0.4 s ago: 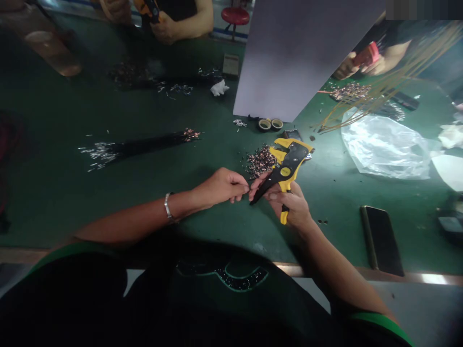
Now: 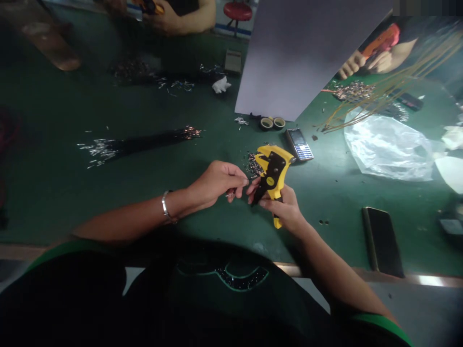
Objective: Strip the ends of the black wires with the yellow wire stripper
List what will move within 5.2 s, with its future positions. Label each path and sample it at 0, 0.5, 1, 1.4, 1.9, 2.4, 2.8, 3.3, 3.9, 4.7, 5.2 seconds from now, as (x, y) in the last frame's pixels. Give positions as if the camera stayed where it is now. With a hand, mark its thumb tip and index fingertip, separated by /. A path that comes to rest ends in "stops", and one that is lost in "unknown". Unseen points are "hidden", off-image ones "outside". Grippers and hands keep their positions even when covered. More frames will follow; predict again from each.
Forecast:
yellow and black wire stripper: (273, 175) (266, 176) (260, 179) (258, 181) (259, 182) (255, 182) (253, 181) (252, 181) (254, 181) (259, 177) (260, 178)
right hand: (258, 202)/(256, 185) (253, 201)/(252, 193) (249, 204)/(248, 196) (248, 203)/(247, 196) (252, 202)/(252, 201) (251, 200)/(251, 198) (253, 200)/(252, 196) (253, 200)/(249, 195) (250, 201)/(251, 195) (252, 198)/(252, 193) (251, 197)/(253, 194)

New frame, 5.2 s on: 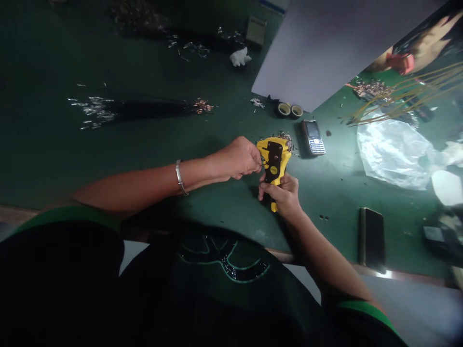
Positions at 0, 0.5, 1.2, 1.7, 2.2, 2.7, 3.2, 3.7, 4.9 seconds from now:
yellow and black wire stripper: (274, 165) (273, 164) (273, 162) (274, 162) (273, 164) (284, 162) (296, 165) (288, 163) (284, 168)
short black wire: (261, 165) (259, 164) (260, 161) (261, 162) (262, 165) (263, 160) (258, 157) (255, 151) (260, 145)
left hand: (261, 169)/(262, 169) (260, 168)/(260, 166) (258, 165)/(259, 165) (262, 168)/(263, 166) (264, 170)/(263, 170) (261, 166)/(262, 166) (262, 161)/(258, 163) (257, 154)/(258, 156) (256, 147)/(260, 148)
right hand: (262, 184)/(264, 181) (262, 185)/(263, 181) (262, 184)/(263, 180) (261, 182)/(264, 179) (260, 180)/(263, 182) (264, 180)/(265, 177) (274, 184)/(273, 173) (274, 190)/(269, 170) (275, 197)/(265, 179)

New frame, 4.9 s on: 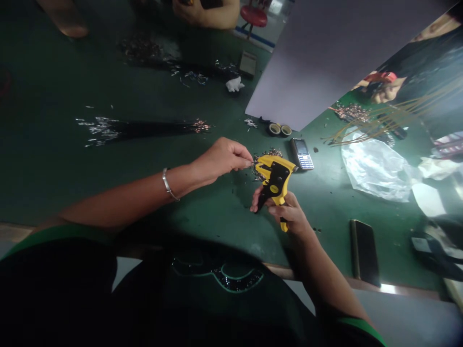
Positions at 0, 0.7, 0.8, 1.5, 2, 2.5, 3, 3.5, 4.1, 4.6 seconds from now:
yellow and black wire stripper: (276, 183) (275, 188) (275, 188) (268, 189) (268, 189) (264, 183) (276, 184) (275, 185) (273, 188) (272, 189)
short black wire: (253, 162) (252, 167) (252, 167) (249, 166) (249, 166) (243, 163) (248, 163) (251, 163) (252, 166) (251, 168)
right hand: (269, 211)/(259, 193) (266, 212)/(258, 199) (265, 212)/(259, 201) (256, 210)/(255, 204) (256, 209)/(256, 203) (257, 205)/(258, 199) (263, 210)/(259, 198) (263, 212)/(259, 198) (261, 213)/(256, 202) (260, 213)/(256, 203)

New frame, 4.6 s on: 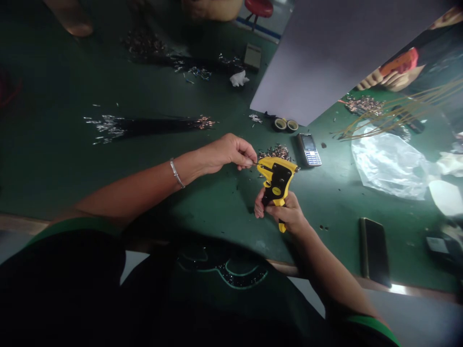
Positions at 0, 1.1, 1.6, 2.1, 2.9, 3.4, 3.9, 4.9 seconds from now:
yellow and black wire stripper: (278, 185) (281, 183) (280, 183) (286, 176) (279, 185) (278, 186) (278, 190) (272, 188)
short black wire: (255, 164) (257, 163) (252, 158) (251, 153) (255, 159) stops
left hand: (252, 165)/(255, 163) (251, 163)/(253, 162) (249, 159)/(250, 158) (248, 156)/(250, 153) (252, 160)/(256, 158) (251, 163)/(257, 162) stops
right hand: (265, 209)/(261, 199) (265, 204)/(266, 199) (269, 209)/(262, 195) (271, 205)/(264, 180) (265, 211)/(257, 189) (264, 211)/(256, 196) (261, 210)/(258, 204) (256, 208)/(259, 203)

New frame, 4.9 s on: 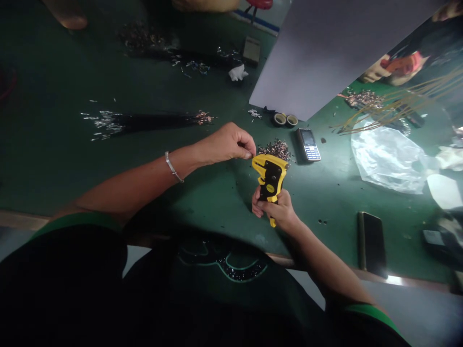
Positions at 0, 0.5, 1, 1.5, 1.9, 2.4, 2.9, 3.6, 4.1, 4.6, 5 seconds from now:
yellow and black wire stripper: (271, 182) (278, 179) (284, 176) (279, 177) (280, 177) (278, 179) (276, 184) (271, 185) (271, 183) (269, 179) (275, 180)
right hand: (254, 203)/(258, 198) (257, 199)/(261, 195) (265, 201)/(264, 190) (265, 205)/(259, 191) (264, 206)/(260, 192) (262, 205)/(260, 196) (259, 204)/(260, 200) (254, 205)/(257, 201) (254, 205)/(258, 200) (255, 205)/(259, 201) (259, 204)/(260, 197)

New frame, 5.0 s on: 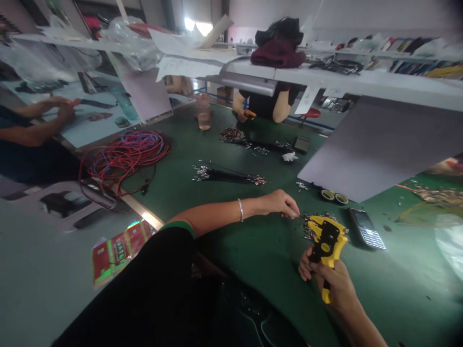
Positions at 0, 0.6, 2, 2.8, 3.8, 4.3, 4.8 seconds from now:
yellow and black wire stripper: (327, 245) (334, 240) (357, 236) (356, 235) (326, 234) stops
short black wire: (300, 216) (297, 203) (287, 206) stops
left hand: (299, 219)/(299, 217) (297, 202)/(296, 202) (289, 206)/(289, 205) stops
right hand: (308, 264)/(309, 257) (326, 260)/(311, 242) (338, 252)/(333, 237) (337, 249)/(338, 239) (320, 252)/(316, 240) (318, 252)/(315, 241) (316, 253)/(313, 241)

